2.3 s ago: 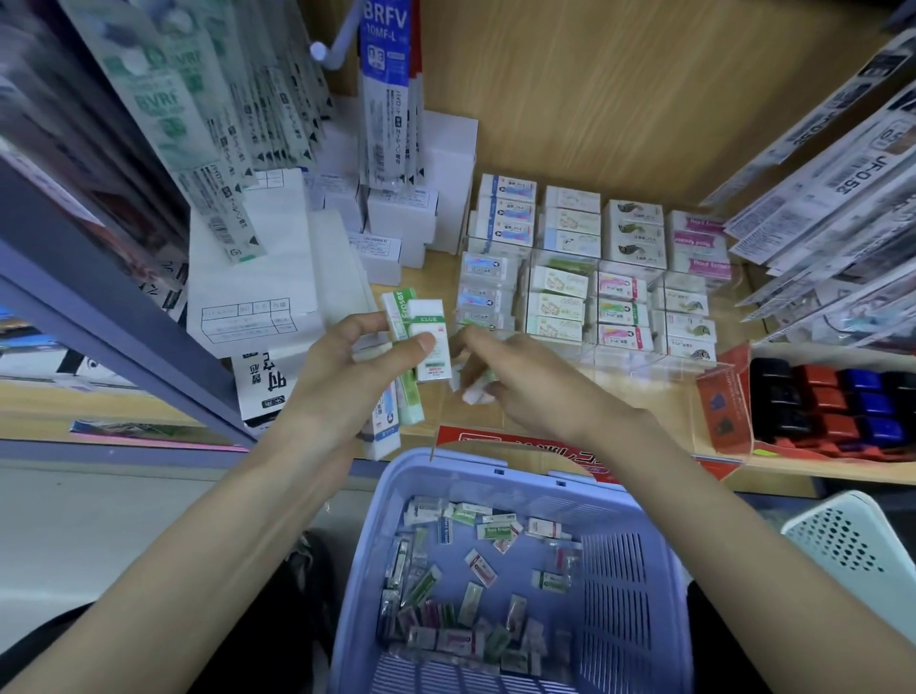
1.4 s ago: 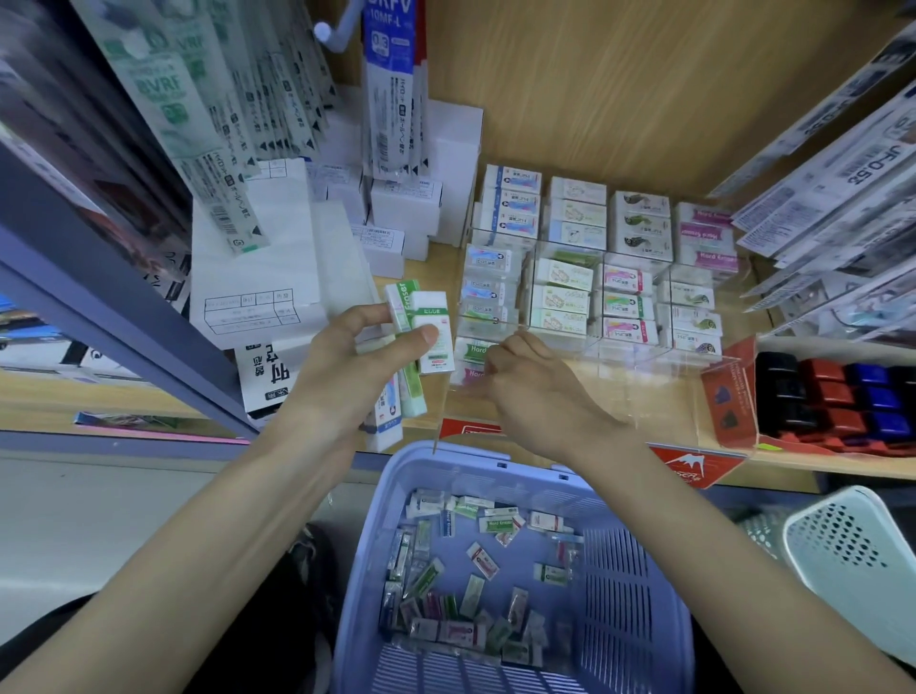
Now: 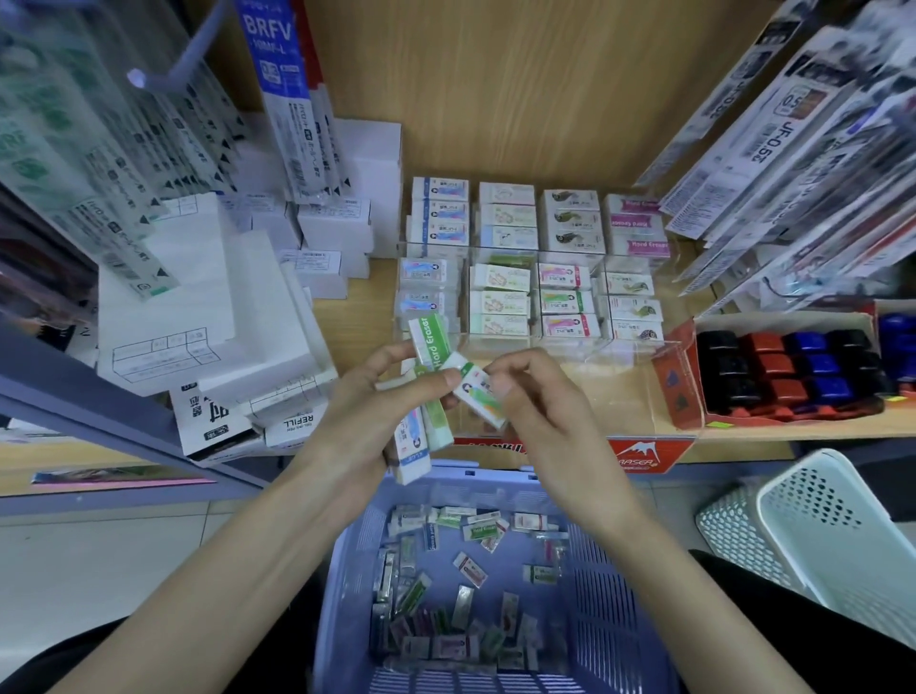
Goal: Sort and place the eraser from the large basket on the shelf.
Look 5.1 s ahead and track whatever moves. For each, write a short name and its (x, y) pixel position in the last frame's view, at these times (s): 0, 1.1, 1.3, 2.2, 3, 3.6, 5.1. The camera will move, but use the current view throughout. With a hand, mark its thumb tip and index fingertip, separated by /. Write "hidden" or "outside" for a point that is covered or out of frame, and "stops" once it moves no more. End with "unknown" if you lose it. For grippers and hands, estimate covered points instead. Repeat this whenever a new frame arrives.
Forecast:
white eraser with green band: (477, 391) (581, 306) (565, 319) (571, 325) stops
green Hard Eraser: (432, 343) (464, 333) (469, 335) (499, 359) (431, 359) (435, 369) (435, 369)
pale green eraser: (435, 422) (477, 393) (478, 397) (464, 418) (376, 385) (389, 382) (526, 283)
white eraser with blue band: (409, 441) (449, 413) (451, 417) (432, 439) (362, 418) (381, 419) (428, 409)
left hand: (465, 384)/(445, 346) (493, 340)/(486, 327) (495, 343)/(491, 327) (482, 366)/(482, 367) (368, 373)/(371, 371) (375, 360)/(379, 365) (457, 320)/(455, 338)
right hand: (490, 377)/(477, 383) (584, 299)/(609, 303) (595, 306)/(601, 327) (508, 356)/(516, 333) (430, 376)/(438, 352) (414, 367)/(412, 375) (531, 264)/(526, 244)

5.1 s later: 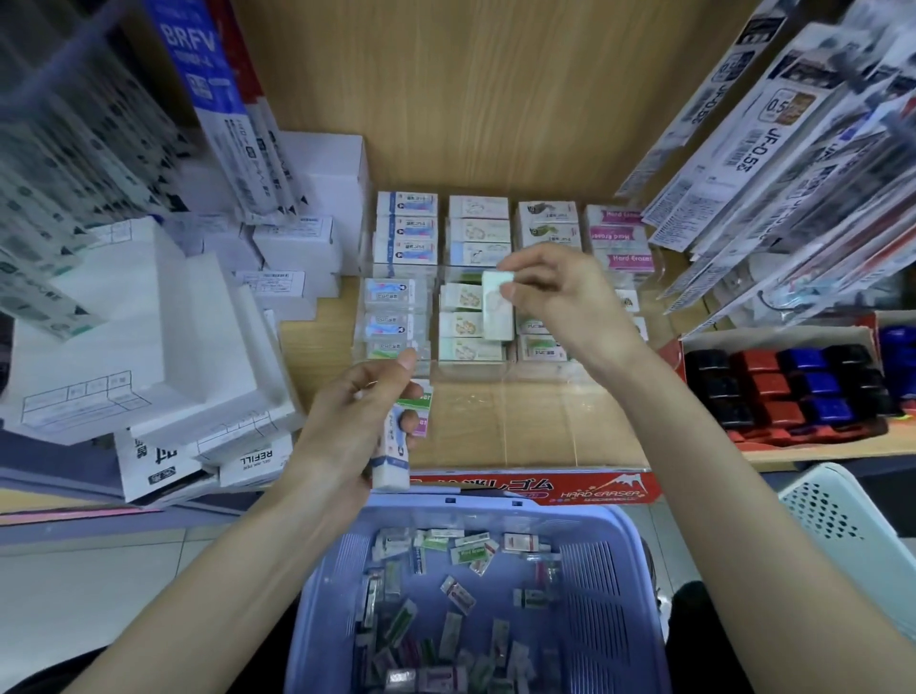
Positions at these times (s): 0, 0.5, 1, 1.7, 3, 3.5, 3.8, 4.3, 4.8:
pale green eraser: (497, 305) (466, 324) stops
white eraser with blue band: (391, 446) (384, 432) (432, 380) (452, 395) (546, 316) stops
pink Hard Eraser: hidden hidden (386, 417) (396, 471) (437, 432) (453, 454) (400, 443) (412, 439) (408, 426)
left hand: (417, 351)/(420, 367) (390, 356)/(397, 372) (390, 360)/(408, 327) (456, 410)/(457, 414) (452, 363)/(476, 349) (443, 490)/(451, 465) (380, 473)/(384, 438) (359, 483)/(343, 441) (364, 464)/(353, 436)
right hand: (502, 285)/(496, 263) (482, 347)/(464, 334) (432, 412)/(441, 368) (454, 417)/(446, 370) (447, 430)/(435, 412) (452, 444)/(475, 440) (421, 465)/(425, 430) (427, 456)/(426, 421) (422, 418)/(391, 401)

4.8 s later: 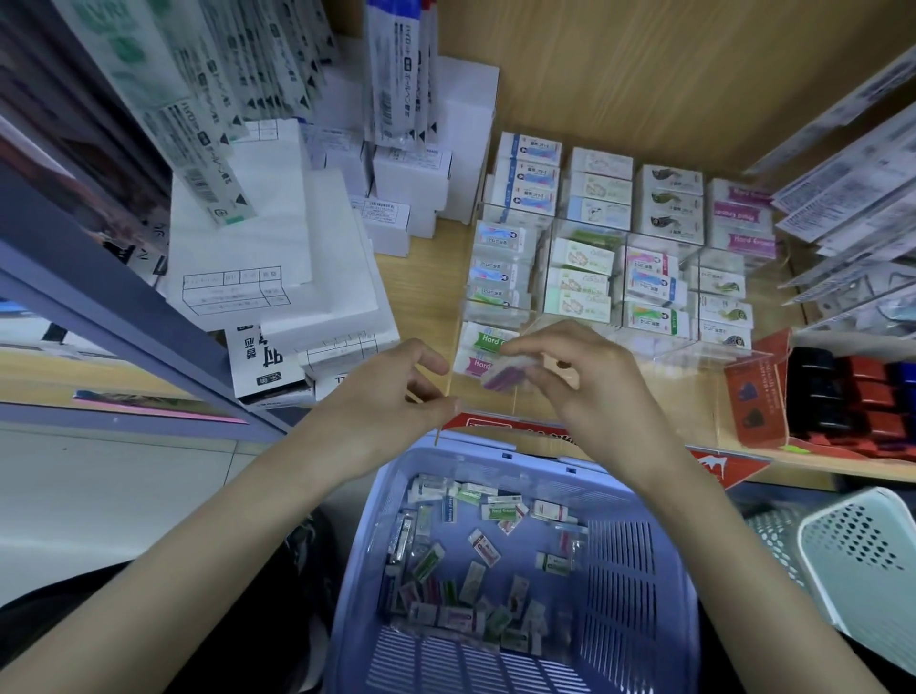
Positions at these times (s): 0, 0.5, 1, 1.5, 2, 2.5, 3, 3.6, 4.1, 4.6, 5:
pink Hard Eraser: (508, 372) (483, 401) stops
light green wrapped eraser: hidden hidden hidden hidden hidden hidden hidden hidden (524, 588) (571, 645) (569, 675)
white eraser with orange picture: hidden hidden hidden hidden hidden hidden hidden hidden (534, 620) (577, 665) outside
white eraser with small drawing: hidden hidden hidden hidden hidden hidden hidden hidden hidden (512, 604) (481, 574)
white eraser with pink band: hidden hidden hidden hidden hidden hidden hidden (452, 625) (473, 568) (495, 644) (480, 606)
white eraser with blue band: hidden hidden hidden hidden hidden hidden hidden hidden (450, 618) outside (479, 680)
left hand: (468, 400)/(457, 372) (469, 401)/(458, 370) (470, 408)/(457, 378) (471, 401)/(457, 378) (498, 535)/(494, 527) (462, 637)/(458, 609) (470, 630)/(452, 620) (445, 635)/(437, 611) (479, 582)/(477, 575) (520, 647)/(516, 621) (526, 623)/(507, 585)
right hand: (524, 366)/(498, 344) (470, 378)/(459, 371) (531, 377)/(497, 355) (529, 395)/(514, 390) (585, 533)/(562, 542) (510, 658)/(522, 587) (494, 630)/(495, 589) (503, 629)/(502, 613) (525, 598)/(532, 564) (570, 641)/(563, 635) outside/(580, 677)

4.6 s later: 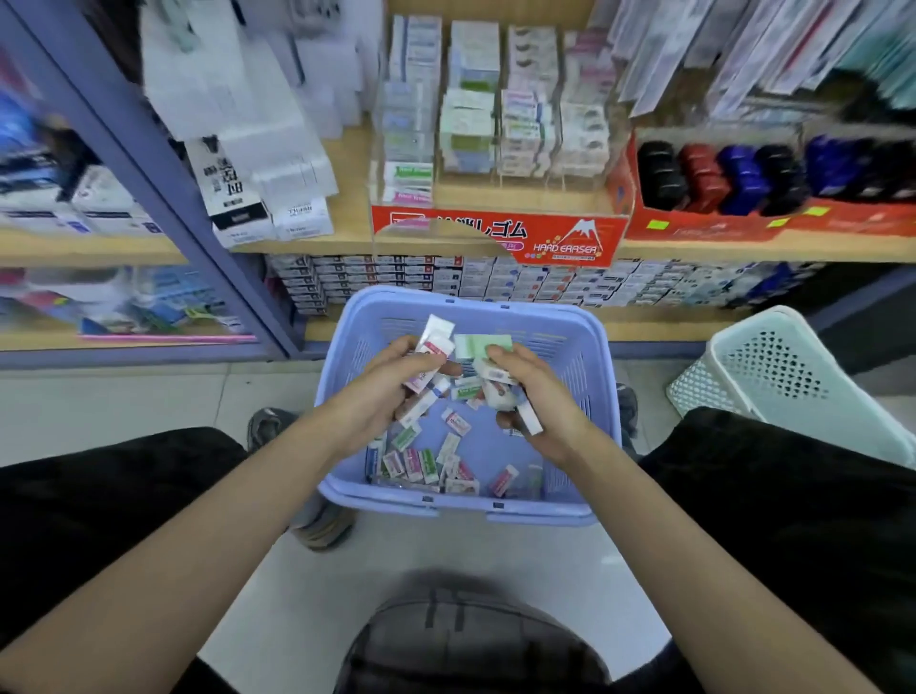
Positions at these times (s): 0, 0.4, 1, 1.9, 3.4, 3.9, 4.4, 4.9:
light green wrapped eraser: (482, 346) (459, 309) (435, 115) (492, 106) (469, 99) stops
white eraser with orange picture: (494, 372) (490, 356) (506, 158) (542, 122) hidden (495, 82) (468, 92) (592, 84)
white eraser with blue back: (527, 415) (515, 412) (485, 211) hidden hidden (528, 155) (532, 161) (542, 143)
white eraser with small drawing: (437, 329) (401, 283) (364, 98) hidden (404, 57) (430, 57) (420, 74) (463, 94)
white eraser with pink band: (428, 362) (404, 310) (368, 135) (420, 101) (391, 85) (416, 84) (405, 97) (446, 113)
white eraser with blue band: (419, 406) (411, 365) (378, 204) (426, 161) (406, 138) (426, 138) (421, 153) (462, 164)
left hand: (444, 353)/(445, 351) (437, 311)/(424, 299) (412, 136)/(390, 130) (460, 96)/(448, 116) (425, 71)/(419, 89) (448, 52)/(449, 98) (453, 87)/(445, 106) (487, 109)/(477, 107)
right hand: (484, 350)/(482, 356) (478, 340)/(476, 332) (467, 179)/(472, 90) (506, 138)/(507, 108) (490, 109)/(484, 87) (492, 90)/(481, 79) (469, 97)/(475, 104) (605, 106)/(608, 77)

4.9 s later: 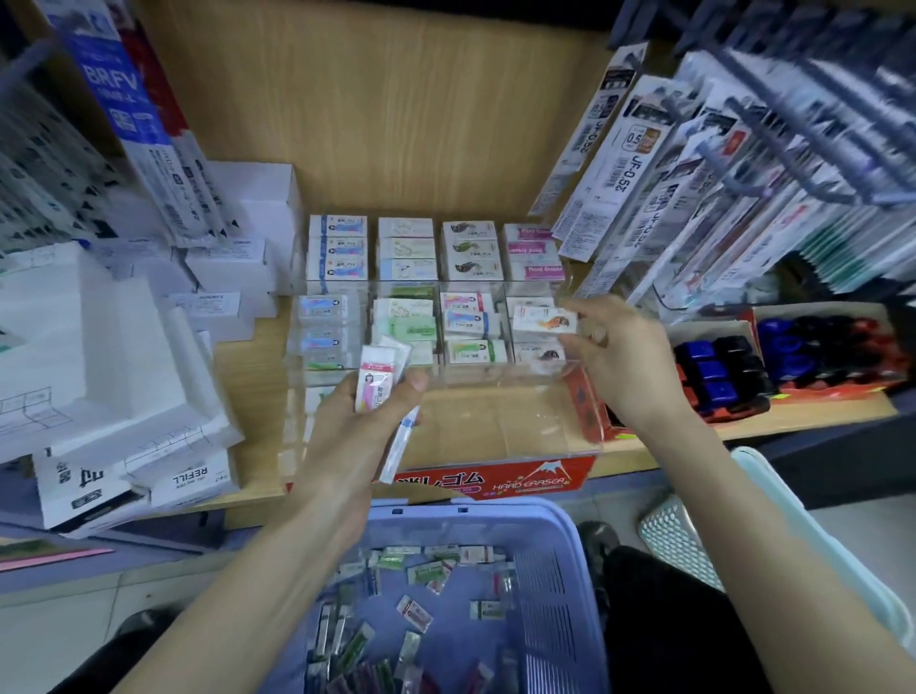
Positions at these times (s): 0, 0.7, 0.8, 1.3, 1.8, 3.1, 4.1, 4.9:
white eraser with orange picture: (545, 319) hidden hidden hidden (548, 347) stops
white eraser with blue back: (498, 446) (511, 413) (491, 412) (434, 385) (445, 385) hidden hidden hidden
white eraser with small drawing: (395, 353) (444, 377) (438, 376) (388, 357) (382, 358) (370, 403) (422, 337) (457, 386)
white eraser with pink band: (375, 379) (413, 405) (404, 405) (353, 384) (346, 382) (310, 435) (275, 407) (269, 436)
white eraser with blue band: (399, 444) (422, 481) (413, 484) (368, 457) (372, 448) (321, 503) (318, 470) (300, 490)
left hand: (426, 372)/(413, 365) (471, 414)/(464, 390) (465, 415)/(458, 393) (410, 381)/(402, 366) (398, 367)/(400, 375) (394, 446)/(381, 414) (340, 384)/(359, 407) (287, 416)/(331, 423)
right hand: (561, 333)/(560, 296) (527, 299)/(497, 311) (511, 316)/(492, 320) (440, 397)/(440, 359) (448, 403)/(457, 369) (368, 401)/(348, 388) (435, 347)/(437, 316) (476, 389)/(477, 370)

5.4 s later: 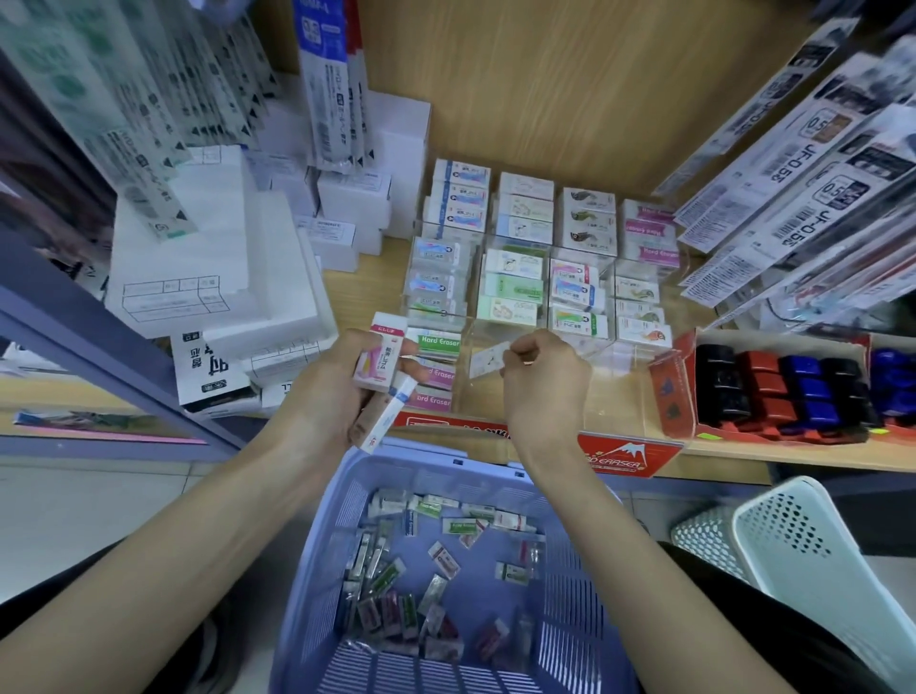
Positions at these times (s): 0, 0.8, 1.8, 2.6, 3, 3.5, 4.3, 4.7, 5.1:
white eraser with pink band: (381, 352) (451, 374) (612, 302) (577, 267) stops
white eraser with blue band: (382, 414) (411, 446) (421, 447) (442, 406) (451, 396) (488, 356) (468, 395) (527, 334) (580, 375)
left hand: (382, 339)/(423, 354) (448, 348)/(479, 400) (471, 371)/(472, 387) (456, 387)/(474, 363) (476, 383)/(454, 357) (441, 335)/(457, 349) (473, 382)/(468, 370) (483, 396)/(467, 334) (441, 382)/(454, 369)
right hand: (520, 351)/(511, 347) (469, 358)/(455, 334) (623, 317)/(637, 296) (598, 264)/(607, 257) (453, 417)/(487, 362) (515, 368)/(477, 394) (479, 420)/(473, 374) (544, 356)/(544, 322) (599, 393)/(597, 362)

